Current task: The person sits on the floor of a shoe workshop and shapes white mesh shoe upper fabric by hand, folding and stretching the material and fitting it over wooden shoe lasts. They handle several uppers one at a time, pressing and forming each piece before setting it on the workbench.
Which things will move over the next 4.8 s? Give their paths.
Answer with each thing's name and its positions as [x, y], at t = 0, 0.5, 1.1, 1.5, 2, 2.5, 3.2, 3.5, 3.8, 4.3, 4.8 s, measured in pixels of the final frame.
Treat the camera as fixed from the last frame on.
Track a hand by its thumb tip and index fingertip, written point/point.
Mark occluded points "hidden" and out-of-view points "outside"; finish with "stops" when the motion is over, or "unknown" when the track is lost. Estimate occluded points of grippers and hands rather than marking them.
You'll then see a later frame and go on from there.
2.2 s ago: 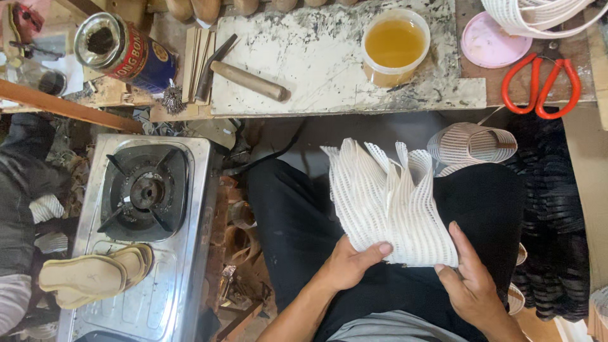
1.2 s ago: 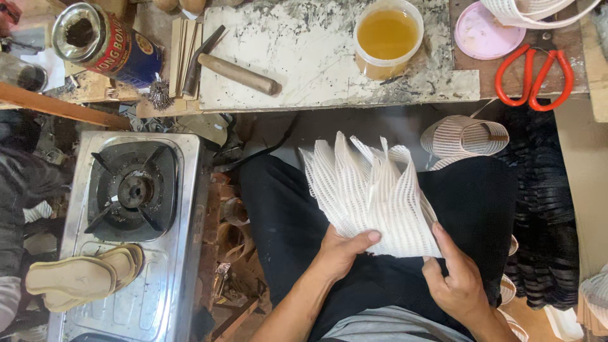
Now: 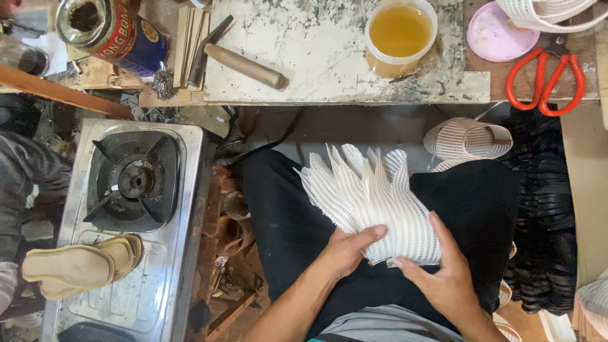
stack of white mesh shoe uppers: [372, 209] [377, 210] [389, 210] [386, 214] [389, 211] [384, 208] [392, 213] [381, 212] [383, 211] [376, 206] [317, 189]
left hand: [380, 230]/[384, 208] [369, 223]/[376, 204] [368, 223]/[376, 203] [372, 226]/[382, 206] [365, 223]/[374, 203] [367, 226]/[367, 196] [351, 223]/[368, 201] [363, 222]/[370, 210] [363, 226]/[366, 212] [345, 212]/[366, 213] [274, 218]/[297, 197]
right hand: [401, 261]/[433, 216] [409, 256]/[435, 212] [431, 254]/[453, 207] [427, 260]/[442, 213] [426, 263]/[447, 223] [433, 260]/[452, 222] [436, 257]/[458, 207] [411, 267]/[429, 215] [414, 263]/[434, 213] [408, 268]/[431, 210] [355, 262]/[358, 202]

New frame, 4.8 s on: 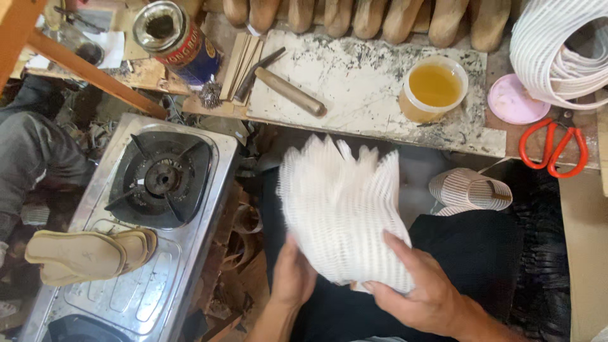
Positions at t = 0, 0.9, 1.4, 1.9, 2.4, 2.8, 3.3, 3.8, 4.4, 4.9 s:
stack of white mesh shoe uppers: [344, 211] [331, 66] stops
left hand: [293, 234]/[316, 217] [309, 243]/[331, 207] [393, 289]/[402, 245] [412, 338]/[419, 305] [407, 340]/[409, 305] [385, 331]/[359, 270] [304, 234]/[331, 197] [331, 260]/[341, 206] [317, 245]/[345, 208] [306, 222]/[353, 208]
right hand: [371, 286]/[382, 228] [353, 192]/[367, 148] [428, 197]/[408, 179] [400, 233]/[378, 210] [406, 245]/[384, 210] [404, 241]/[387, 213] [421, 233]/[412, 203] [401, 250]/[412, 226] [411, 269]/[410, 236] [417, 255]/[412, 225]

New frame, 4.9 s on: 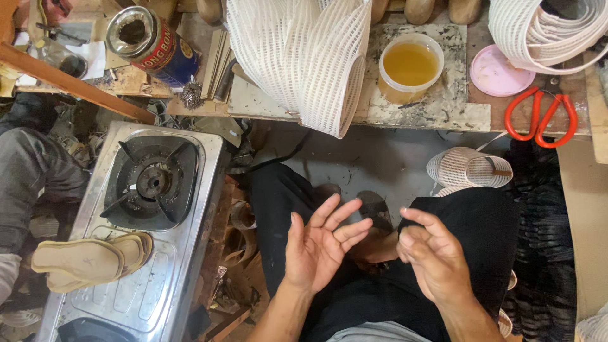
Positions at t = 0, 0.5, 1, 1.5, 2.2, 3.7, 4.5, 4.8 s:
stack of white mesh shoe uppers: [301, 57] [301, 57] [301, 57] [262, 8] [266, 26] stops
white mesh shoe upper with brown tab: hidden hidden hidden hidden [204, 35] [286, 260] [298, 268] [297, 273]
left hand: [292, 214]/[338, 196] [327, 219]/[358, 204] [357, 191]/[342, 192] [278, 78]/[262, 46] [223, 103]/[225, 89] [324, 235]/[329, 225] [330, 215]/[342, 209] [346, 220]/[360, 222]
right hand: [406, 238]/[401, 209] [398, 233]/[392, 210] [389, 237]/[383, 218] [392, 243]/[387, 227] [386, 242]/[380, 225] [396, 104]/[415, 66] [392, 215]/[382, 193] [389, 240]/[371, 224]

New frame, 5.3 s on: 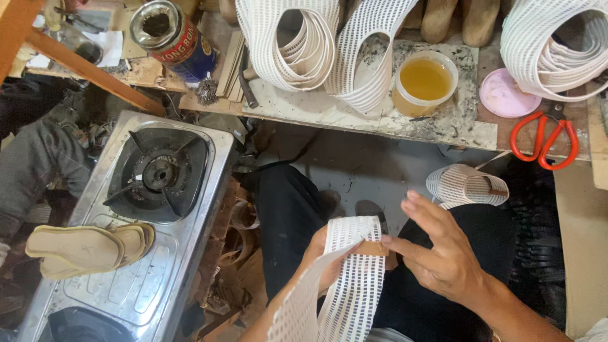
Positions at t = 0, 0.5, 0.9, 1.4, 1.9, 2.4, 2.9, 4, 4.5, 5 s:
white mesh shoe upper with brown tab: [334, 280] [327, 271] [273, 268] [296, 269] [338, 269] [329, 265] [295, 266] [334, 273] [327, 267] [302, 267]
left hand: [356, 238]/[363, 229] [335, 222]/[341, 216] [320, 228]/[331, 230] [323, 226]/[334, 226] [349, 235]/[362, 226] [336, 225]/[342, 215] [303, 214]/[312, 215] [338, 227]/[348, 225] [321, 217]/[331, 209] [326, 225]/[338, 226]
right hand: [401, 250]/[383, 240] [400, 232]/[386, 223] [418, 113]/[433, 79] [415, 157]/[420, 155] [386, 249]/[367, 233] [381, 259]/[364, 250] [410, 116]/[424, 82] [385, 249]/[363, 238] [373, 260]/[364, 236] [403, 126]/[415, 98]

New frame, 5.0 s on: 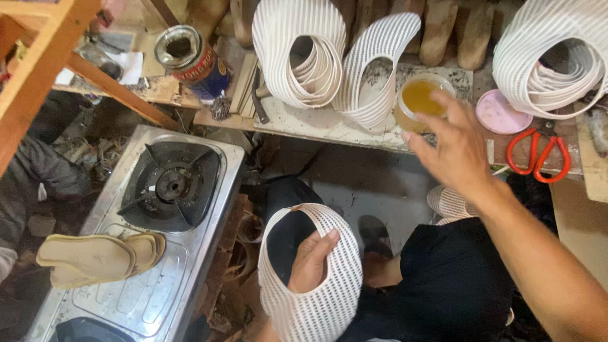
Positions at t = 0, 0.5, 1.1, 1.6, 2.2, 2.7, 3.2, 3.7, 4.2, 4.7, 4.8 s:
white mesh shoe upper with brown tab: [311, 276] [313, 278] [332, 278] [322, 279] [323, 274] [328, 279] [326, 275] [321, 272] [312, 273] [319, 267] [324, 270]
left hand: [333, 234]/[345, 236] [333, 234]/[343, 232] [350, 237]/[365, 238] [338, 228]/[348, 224] [352, 249]/[365, 256] [355, 258]/[367, 261] [351, 251]/[363, 256] [345, 255]/[356, 265] [337, 259]/[348, 266] [344, 252]/[357, 257] [351, 257]/[364, 260]
right hand: [406, 141]/[417, 115] [411, 179]/[415, 174] [395, 254]/[372, 239] [393, 262]/[380, 250] [382, 269]/[366, 249] [386, 262]/[370, 246] [383, 267]/[371, 248] [391, 230]/[386, 205] [415, 123]/[428, 102] [381, 264]/[366, 244] [382, 260]/[364, 242]

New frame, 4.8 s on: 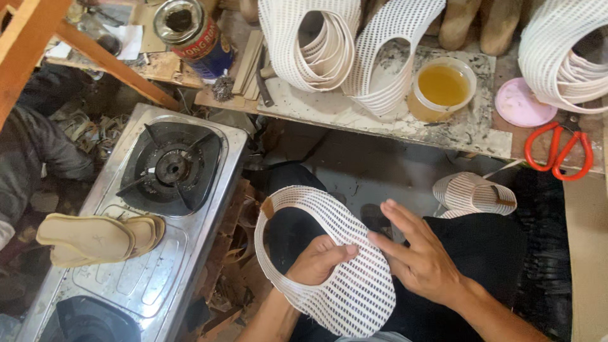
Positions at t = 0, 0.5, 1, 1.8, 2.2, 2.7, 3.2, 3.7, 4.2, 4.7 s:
white mesh shoe upper with brown tab: [326, 260] [328, 269] [323, 263] [313, 269] [307, 263] [321, 269] [294, 275] [301, 276] [302, 270] [313, 276]
left hand: [353, 249]/[367, 253] [359, 261]/[373, 261] [350, 250]/[364, 251] [345, 253]/[362, 255] [342, 250]/[357, 247] [358, 260]/[371, 256] [340, 249]/[348, 239] [337, 247]/[347, 244] [341, 246]/[353, 236] [356, 262]/[370, 251]
right hand: [385, 253]/[368, 234] [391, 247]/[373, 235] [397, 248]/[380, 231] [425, 111]/[444, 82] [431, 144]/[438, 145] [396, 249]/[379, 233] [405, 224]/[389, 207] [427, 119]/[444, 87] [401, 225]/[396, 204] [389, 251]/[377, 236]

